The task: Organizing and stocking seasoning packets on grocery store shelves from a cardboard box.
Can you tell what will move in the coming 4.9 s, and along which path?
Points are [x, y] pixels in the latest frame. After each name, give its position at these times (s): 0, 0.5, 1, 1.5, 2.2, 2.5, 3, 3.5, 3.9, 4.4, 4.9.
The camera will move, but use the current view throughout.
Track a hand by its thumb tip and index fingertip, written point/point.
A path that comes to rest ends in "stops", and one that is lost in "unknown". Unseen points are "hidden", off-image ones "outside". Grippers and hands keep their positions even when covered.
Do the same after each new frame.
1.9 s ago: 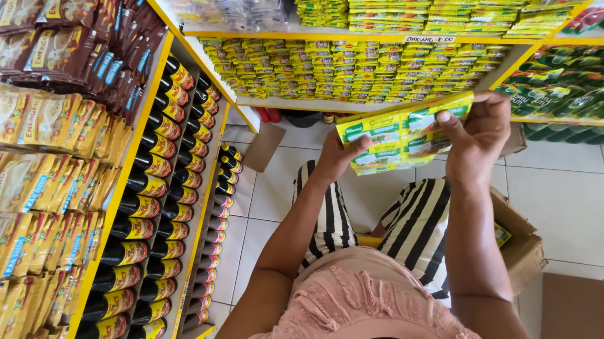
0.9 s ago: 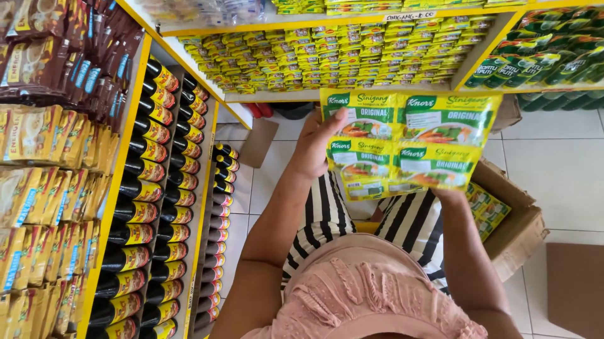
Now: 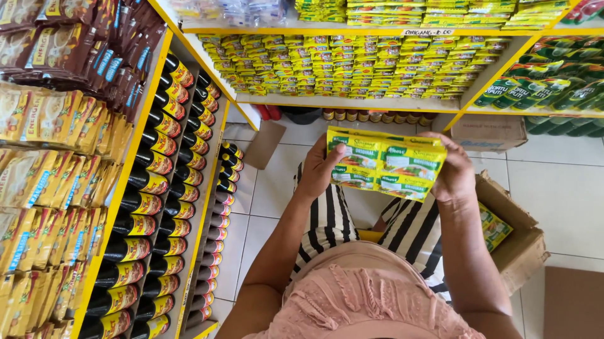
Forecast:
yellow-green Knorr seasoning packet strip: [384, 164] [372, 152] [354, 127] outside outside outside stops
yellow-green Knorr seasoning packet strip: [492, 227] [492, 227] [492, 227] [492, 227] [492, 227] [492, 227] [492, 227] [492, 227] [492, 227] [492, 227] [477, 228]
left hand: [342, 148]/[348, 135] [334, 143]/[337, 137] [320, 145]/[325, 142] outside outside outside [329, 45]/[327, 40] [454, 134]/[454, 139] [508, 214]/[508, 217] [504, 234]/[496, 235] [492, 235]/[485, 236]
right hand: [434, 149]/[425, 136] [405, 158]/[400, 141] [393, 118]/[392, 93] outside [324, 8]/outside outside [341, 53]/[342, 39] [468, 145]/[466, 141] [525, 227]/[518, 222] [468, 243]/[463, 237] [471, 246]/[465, 245]

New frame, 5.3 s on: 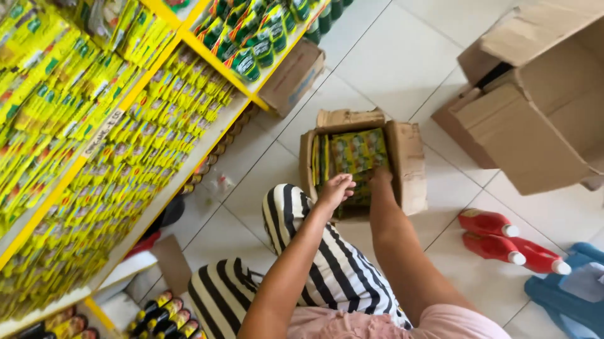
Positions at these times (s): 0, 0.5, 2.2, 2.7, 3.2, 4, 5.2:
yellow-green Knorr seasoning packet strip: [359, 152] [345, 158] [78, 305] [64, 269] [42, 219] outside outside
left hand: [350, 177]/[353, 175] [315, 165]/[299, 156] [186, 296]/[173, 289] [224, 319]/[218, 311] unknown
right hand: [374, 143]/[375, 143] [360, 176]/[361, 169] [23, 327]/[10, 319] [56, 250]/[42, 246] [44, 194]/[35, 188] outside outside/[81, 330]

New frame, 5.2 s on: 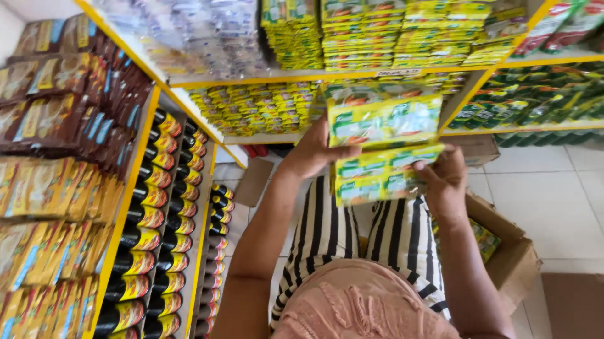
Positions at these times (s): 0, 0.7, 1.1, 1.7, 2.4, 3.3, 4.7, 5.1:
yellow-green Knorr seasoning packet strip: [385, 141] [407, 163] [423, 164] [407, 125] [394, 174] [359, 180] outside outside
left hand: [354, 145]/[352, 96] [379, 158]/[372, 128] [381, 154]/[360, 123] [364, 110]/[364, 95] [362, 157]/[366, 148] [326, 171]/[325, 167] [260, 18]/[242, 15] [244, 22]/[244, 14]
right hand: [419, 160]/[430, 146] [436, 165]/[444, 156] [460, 162]/[472, 159] [434, 188]/[432, 156] [442, 162]/[432, 148] [385, 185]/[385, 169] [288, 39]/[283, 19] [290, 38]/[281, 14]

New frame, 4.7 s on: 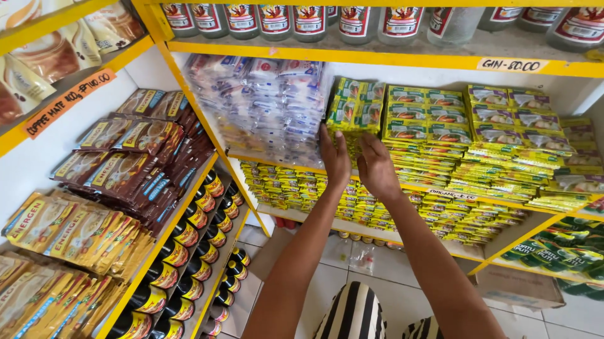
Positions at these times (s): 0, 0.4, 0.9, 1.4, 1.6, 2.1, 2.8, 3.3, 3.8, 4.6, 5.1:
yellow-green Knorr seasoning packet strip: [357, 105] [357, 95] [366, 99] [373, 96] stops
large yellow-green Knorr seasoning packet strip: outside outside outside outside outside outside outside outside outside outside [579, 318]
left hand: [339, 132]/[322, 124] [322, 129]/[323, 120] [330, 128]/[336, 118] [441, 264]/[438, 261] [494, 330]/[491, 333] outside outside outside outside [567, 329]/outside [545, 274]/[547, 237]
right hand: [361, 156]/[361, 140] [363, 156]/[361, 136] [361, 154]/[359, 131] [447, 287]/[451, 273] outside/[505, 337] outside outside outside outside outside outside

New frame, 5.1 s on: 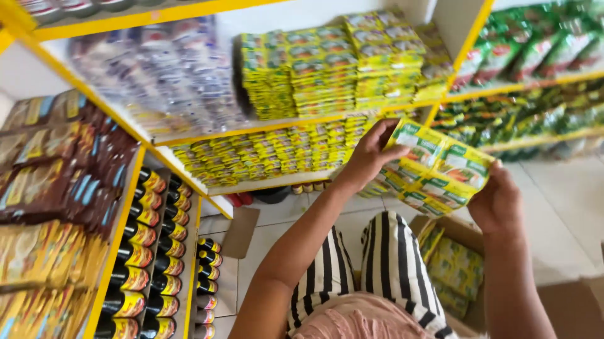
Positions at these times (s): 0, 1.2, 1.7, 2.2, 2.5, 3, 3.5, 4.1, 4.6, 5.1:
large yellow-green Knorr seasoning packet strip: [436, 169] [355, 132] [355, 111] [352, 148] [350, 176] [344, 184] [346, 188] [354, 173] [351, 160] [331, 81]
left hand: [406, 149]/[405, 124] [322, 116]/[324, 114] [315, 85]/[318, 76] [289, 144]/[299, 127] [310, 170]/[317, 164] [305, 172]/[309, 161] [299, 177]/[302, 147] [314, 157]/[312, 149] [319, 171]/[307, 146] [303, 91]/[294, 76]
right hand: [497, 163]/[475, 156] [398, 98]/[407, 76] [386, 168]/[382, 163] [400, 178]/[393, 146] [394, 145]/[389, 142] [386, 146]/[379, 142] [395, 147]/[385, 141] [405, 130]/[384, 124] [378, 164]/[377, 142] [364, 70]/[360, 54]

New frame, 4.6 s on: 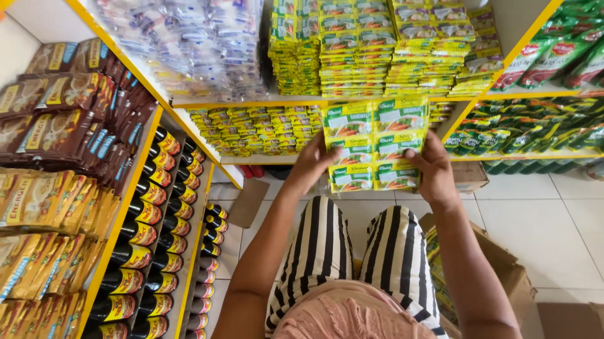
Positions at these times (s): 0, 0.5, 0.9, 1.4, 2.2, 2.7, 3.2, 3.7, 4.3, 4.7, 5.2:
large yellow-green Knorr seasoning packet strip: [376, 144] [370, 55] [359, 27] [363, 18] [358, 13] stops
yellow-green Knorr seasoning packet strip: [439, 268] [439, 268] [439, 268] [439, 268] [439, 268] [439, 268] [439, 268] [460, 275] [486, 279] [479, 238] [438, 184]
left hand: [342, 150]/[333, 122] [338, 62]/[331, 45] [339, 36]/[317, 24] [341, 50]/[335, 40] [395, 148]/[393, 139] [459, 247]/[455, 245] [457, 266]/[455, 264] [457, 269]/[454, 268] [460, 267]/[451, 269] [494, 225]/[491, 231] [431, 139]/[419, 155]
right hand: [406, 152]/[409, 128] [410, 47]/[410, 28] [389, 58]/[393, 41] [392, 40]/[393, 32] [399, 148]/[401, 140] [462, 248]/[467, 241] [449, 288]/[451, 290] [450, 281]/[443, 281] [493, 292]/[489, 287] [488, 270]/[478, 269] [461, 208]/[467, 197]

